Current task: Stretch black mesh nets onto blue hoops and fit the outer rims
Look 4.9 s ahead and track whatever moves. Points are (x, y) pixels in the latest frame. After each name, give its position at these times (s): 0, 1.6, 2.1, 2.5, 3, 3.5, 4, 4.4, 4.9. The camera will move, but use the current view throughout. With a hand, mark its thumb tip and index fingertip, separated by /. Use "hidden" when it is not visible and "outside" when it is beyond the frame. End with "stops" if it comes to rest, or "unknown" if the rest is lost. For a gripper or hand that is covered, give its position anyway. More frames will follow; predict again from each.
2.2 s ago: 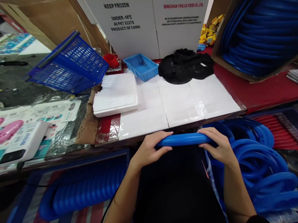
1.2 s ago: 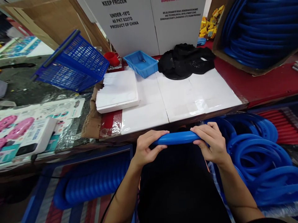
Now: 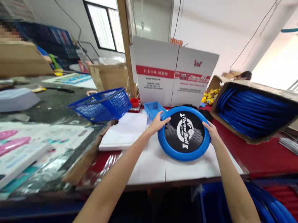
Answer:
blue hoop with black Throw Ball mesh: (184, 133) (179, 101) (181, 116) (175, 112) (179, 110) (185, 117) (187, 121) (181, 98) (179, 106)
right hand: (203, 122)/(201, 121) (194, 117)/(198, 112) (199, 118)/(200, 112) (190, 121)/(192, 116) (193, 119)/(200, 111) (194, 122)/(201, 111) (192, 125)/(196, 116) (199, 115)/(197, 114) (191, 119)/(197, 116)

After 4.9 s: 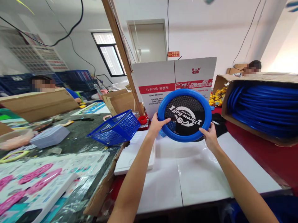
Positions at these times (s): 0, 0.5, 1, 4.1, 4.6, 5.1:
blue hoop with black Throw Ball mesh: (184, 116) (187, 121) (197, 127) outside hidden hidden
blue plastic hoop frame: hidden hidden hidden hidden outside (290, 188)
left hand: (170, 118)/(163, 112) (171, 120)/(164, 114) (171, 124)/(174, 120) outside outside (190, 140)/(190, 133)
right hand: (199, 127)/(206, 122) (203, 127)/(209, 121) (210, 125)/(213, 119) unknown

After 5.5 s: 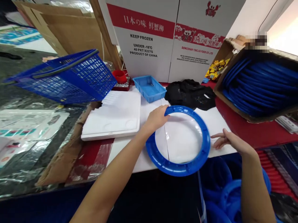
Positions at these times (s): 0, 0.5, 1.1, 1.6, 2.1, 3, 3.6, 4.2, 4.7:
blue plastic hoop frame: (178, 141) (176, 145) (185, 132) (183, 135) (180, 136) (180, 136) (180, 136) (180, 136) (178, 139)
black mesh net with white logo: hidden (221, 96) (197, 116) (192, 136) (182, 132) (176, 131) (176, 132) (174, 139) (177, 137)
left hand: (169, 116)/(170, 109) (162, 128)/(158, 114) (170, 120)/(173, 110) (175, 119)/(170, 122) (175, 115)/(175, 114) (176, 108)/(185, 115) (173, 119)/(175, 112) (170, 132)/(169, 116) (177, 139)/(177, 130)
right hand: (218, 129)/(210, 138) (233, 98)/(229, 98) (204, 105)/(205, 107) (185, 115)/(183, 118) (185, 118)/(182, 111) (180, 129)/(180, 107) (179, 124)/(175, 120) (183, 124)/(180, 119) (189, 122)/(187, 112)

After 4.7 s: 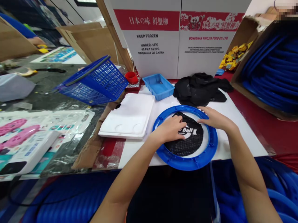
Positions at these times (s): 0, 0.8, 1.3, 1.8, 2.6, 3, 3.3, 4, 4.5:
left hand: (185, 136)/(184, 128) (186, 149)/(190, 126) (189, 147)/(186, 122) (187, 125)/(182, 118) (184, 121)/(183, 120) (185, 117)/(185, 118) (185, 115)/(185, 118) (186, 114)/(189, 110) (184, 111)/(186, 111)
right hand: (198, 119)/(196, 108) (192, 123)/(193, 123) (193, 120)/(189, 118) (191, 118)/(189, 116) (189, 119)/(187, 121) (190, 118)/(185, 119) (192, 117)/(185, 118) (192, 116)/(187, 117) (190, 112)/(188, 111)

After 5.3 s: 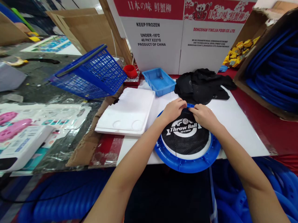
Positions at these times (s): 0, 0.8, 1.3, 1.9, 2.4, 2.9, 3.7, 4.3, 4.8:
blue plastic hoop frame: (187, 137) (187, 137) (186, 136) (188, 138) (188, 139) (189, 140) (187, 172) stops
black mesh net with white logo: (185, 131) (185, 130) (185, 129) (187, 132) (186, 135) (187, 136) (187, 152) stops
left hand: (184, 106)/(187, 108) (181, 109)/(188, 109) (184, 148)/(188, 143) (186, 156)/(189, 155) (184, 165)/(187, 168) (176, 144)/(175, 131) (185, 137)/(184, 136) (190, 128)/(192, 129) (188, 131)/(191, 131)
right hand: (194, 111)/(190, 111) (195, 111)/(189, 108) (195, 110)/(189, 106) (192, 152)/(187, 150) (196, 166)/(192, 170) (199, 171)/(190, 168) (191, 141)/(188, 137) (196, 128)/(196, 131) (197, 128)/(197, 131)

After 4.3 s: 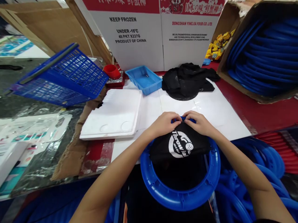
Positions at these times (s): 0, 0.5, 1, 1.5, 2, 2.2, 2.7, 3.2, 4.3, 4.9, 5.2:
blue plastic hoop frame: (181, 162) (181, 162) (179, 135) (178, 133) (179, 136) (179, 135) (180, 133) (183, 138) (183, 145) stops
black mesh net with white logo: (180, 144) (180, 143) (179, 131) (178, 126) (179, 131) (180, 131) (180, 129) (182, 133) (183, 138) (182, 140) (182, 141)
left hand: (180, 122)/(182, 123) (179, 125)/(182, 125) (177, 115)/(181, 112) (179, 142)/(180, 144) (178, 157)/(183, 157) (178, 162)/(182, 164) (176, 162)/(179, 166) (178, 156)/(179, 156) (163, 117)/(164, 119) (160, 120)/(162, 120) (161, 121)/(162, 118)
right hand: (186, 121)/(186, 124) (186, 121)/(187, 124) (189, 111)/(186, 112) (184, 146)/(181, 143) (190, 154)/(184, 158) (190, 159)/(185, 163) (189, 164)/(185, 165) (185, 171)/(182, 173) (187, 111)/(189, 112) (187, 113)/(190, 116) (188, 115)/(190, 117)

